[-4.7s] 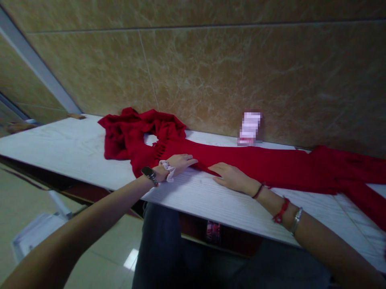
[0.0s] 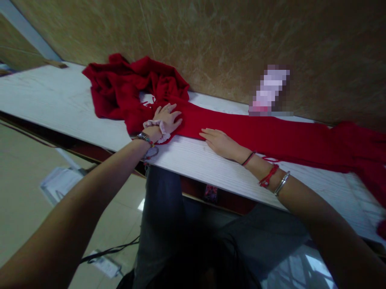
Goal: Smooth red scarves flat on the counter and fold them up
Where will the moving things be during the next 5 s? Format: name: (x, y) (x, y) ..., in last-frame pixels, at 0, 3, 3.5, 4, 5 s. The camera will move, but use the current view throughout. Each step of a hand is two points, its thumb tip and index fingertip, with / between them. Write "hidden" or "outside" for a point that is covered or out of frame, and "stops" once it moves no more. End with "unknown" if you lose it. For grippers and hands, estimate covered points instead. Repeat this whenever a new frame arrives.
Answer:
right hand: (207, 141)/(199, 135) (195, 136)/(195, 137) (197, 143)/(194, 143) (192, 123)/(188, 117) (179, 114)/(176, 109)

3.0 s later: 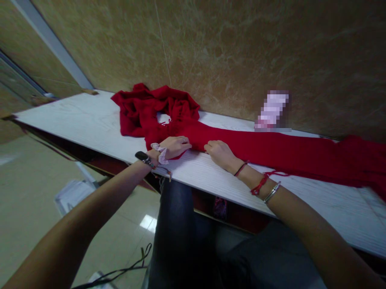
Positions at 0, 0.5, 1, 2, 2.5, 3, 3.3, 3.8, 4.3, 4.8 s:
right hand: (207, 151)/(206, 151) (209, 157)/(206, 157) (203, 139)/(199, 133) (191, 130)/(188, 126) (202, 157)/(200, 153) (213, 151)/(208, 147) (213, 151)/(211, 150) (226, 155)/(223, 156) (236, 158)/(234, 159) (237, 160)/(233, 161)

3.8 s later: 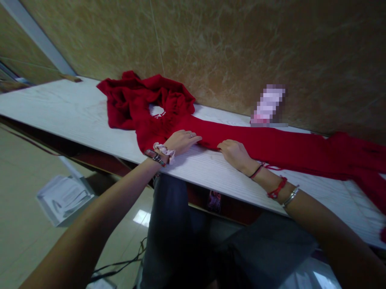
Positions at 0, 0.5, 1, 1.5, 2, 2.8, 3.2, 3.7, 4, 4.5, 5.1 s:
red fringed scarf: (247, 143) (246, 142) (249, 141) (246, 142) (244, 142) (242, 141) (245, 143) (243, 142) (243, 140) (244, 139) (301, 143)
left hand: (196, 142)/(200, 140) (195, 143)/(203, 142) (196, 147)/(201, 146) (195, 155)/(200, 146) (195, 155)/(199, 145) (197, 151)/(197, 135) (210, 145)/(211, 134) (220, 128)/(222, 124) (224, 127)/(223, 124) (225, 119)/(221, 120) (321, 98)/(331, 93)
right hand: (221, 150)/(218, 151) (232, 153)/(229, 153) (232, 155)/(228, 155) (216, 151)/(207, 146) (207, 135)/(200, 129) (216, 142)/(212, 132) (223, 159)/(216, 147) (227, 152)/(220, 150) (221, 150)/(219, 152) (224, 142)/(223, 146) (367, 151)/(355, 140)

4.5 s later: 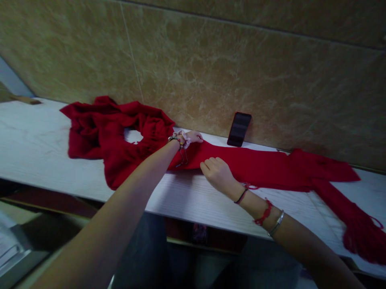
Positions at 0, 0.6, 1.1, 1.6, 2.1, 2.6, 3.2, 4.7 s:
red fringed scarf: (223, 161) (271, 162) (263, 167) (260, 166) (264, 167) (270, 167) (263, 166) (221, 163)
left hand: (204, 142)/(201, 143) (278, 125)/(284, 121) (234, 139)/(239, 137) (256, 151)/(258, 148) (258, 156)/(257, 148) (268, 166)/(271, 168) (249, 176)/(259, 170) (216, 165)/(215, 155)
right hand: (203, 167)/(203, 170) (318, 167)/(308, 158) (290, 173)/(279, 165) (287, 177)/(278, 171) (294, 173)/(292, 161) (306, 167)/(302, 160) (282, 159)/(278, 152) (229, 165)/(228, 156)

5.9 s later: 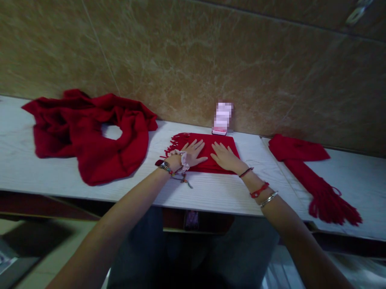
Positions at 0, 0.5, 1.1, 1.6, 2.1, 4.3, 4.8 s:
left hand: (203, 155)/(203, 142) (192, 164)/(202, 158) (196, 156)/(201, 154) (191, 154)/(196, 154) (193, 165)/(196, 162) unknown
right hand: (213, 154)/(212, 144) (216, 169)/(210, 161) (221, 160)/(216, 161) (224, 161)/(220, 162) (222, 170)/(219, 170) (193, 166)/(191, 151) (187, 167)/(186, 153)

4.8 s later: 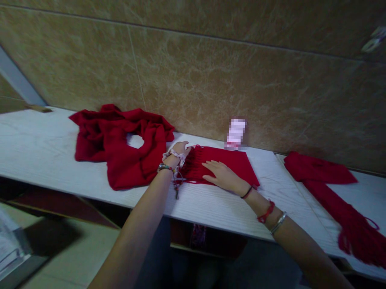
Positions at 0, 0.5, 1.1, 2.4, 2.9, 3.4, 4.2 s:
red fringed scarf: (218, 165) (218, 166) (218, 167) (222, 164) (228, 169) (221, 169) (213, 167)
right hand: (201, 178)/(200, 165) (203, 171)/(198, 167) (210, 161)/(206, 165) (244, 149)/(241, 147) (283, 173)/(285, 172) (246, 158)/(242, 153) (248, 166)/(241, 159)

